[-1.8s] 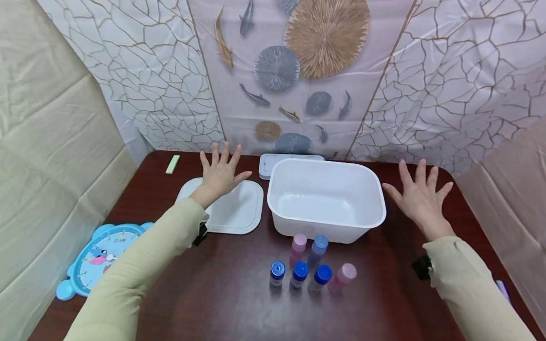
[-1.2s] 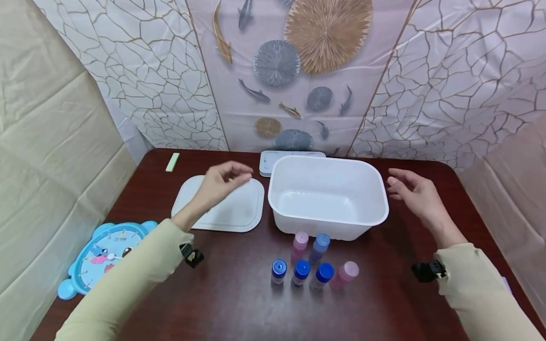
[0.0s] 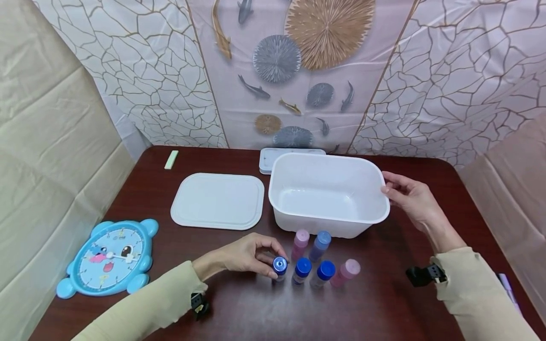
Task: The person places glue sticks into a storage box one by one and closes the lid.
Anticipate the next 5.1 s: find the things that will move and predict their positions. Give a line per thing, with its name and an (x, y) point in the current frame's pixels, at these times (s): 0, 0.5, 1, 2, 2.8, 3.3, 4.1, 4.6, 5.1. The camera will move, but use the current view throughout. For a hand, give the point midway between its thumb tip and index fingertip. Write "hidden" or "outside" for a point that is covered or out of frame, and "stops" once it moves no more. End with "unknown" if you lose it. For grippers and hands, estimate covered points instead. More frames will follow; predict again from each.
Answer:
white glue stick with blue cap: (280, 269) (277, 208) (340, 165) (354, 181) (355, 186) (365, 182) stops
white glue stick with blue cap: (301, 271) (301, 271) (301, 271) (301, 271) (301, 271) (301, 271) (304, 272) (303, 276) (326, 191)
left hand: (285, 268) (287, 193) (348, 151) (364, 173) (364, 175) (343, 199) (311, 264) (313, 272) (333, 175)

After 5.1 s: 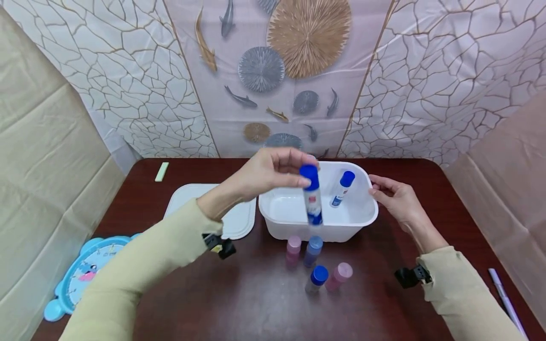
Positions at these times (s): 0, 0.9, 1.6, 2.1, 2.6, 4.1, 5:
white glue stick with blue cap: (312, 195) (344, 209) stops
translucent pink glue stick: (293, 251) (293, 251) (293, 251) (293, 251) (294, 249) (312, 186) (321, 190)
left hand: (318, 180) (356, 202) (357, 196) (307, 226) (296, 238) (315, 172) (328, 179)

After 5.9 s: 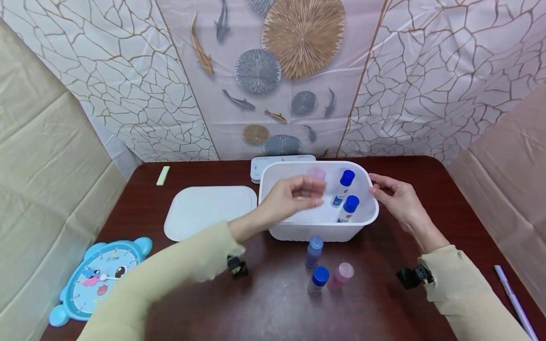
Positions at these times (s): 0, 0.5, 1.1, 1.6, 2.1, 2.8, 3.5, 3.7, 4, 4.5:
white glue stick with blue cap: (317, 279) (317, 279) (318, 281) (318, 271) (320, 191) (321, 209) stops
left hand: (327, 196) (319, 261) (328, 275) (329, 250) (328, 180) (331, 205) (325, 208) (316, 231) (313, 243) (321, 244)

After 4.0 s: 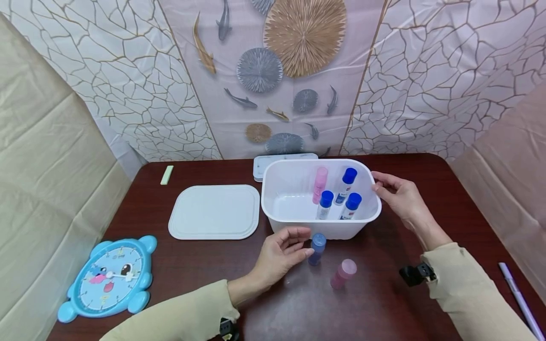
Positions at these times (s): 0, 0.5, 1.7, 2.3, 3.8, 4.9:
translucent blue glue stick: (317, 249) (316, 249) (295, 180) (293, 186) (290, 180) (290, 180)
left hand: (315, 241) (323, 241) (305, 165) (304, 177) (348, 240) (357, 268)

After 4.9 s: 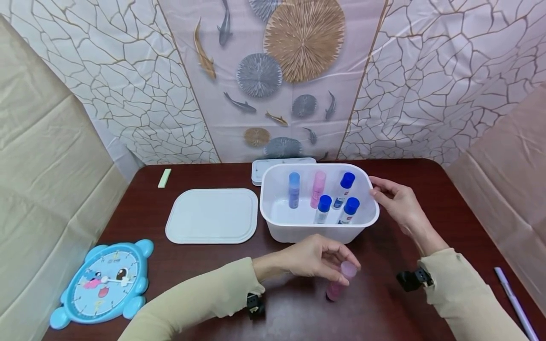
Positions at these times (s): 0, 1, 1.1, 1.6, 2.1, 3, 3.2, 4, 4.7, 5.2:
translucent pink glue stick: (342, 280) (294, 202) (295, 204) (294, 209) stops
left hand: (355, 271) (305, 193) (306, 196) (304, 204) (306, 206) (214, 173) (192, 182) (177, 204) (177, 207) (173, 203)

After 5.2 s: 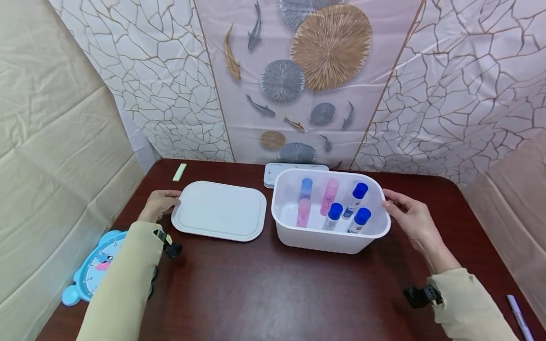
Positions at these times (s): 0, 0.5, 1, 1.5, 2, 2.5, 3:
white plastic box lid: (219, 210) (210, 195) (222, 174) (242, 175) (296, 143) (330, 160) (334, 186)
left hand: (187, 197) (177, 182) (184, 162) (197, 154) (232, 139) (267, 151) (281, 179)
right hand: (387, 195) (389, 176) (306, 184) (301, 185) (362, 161) (394, 167) (396, 186)

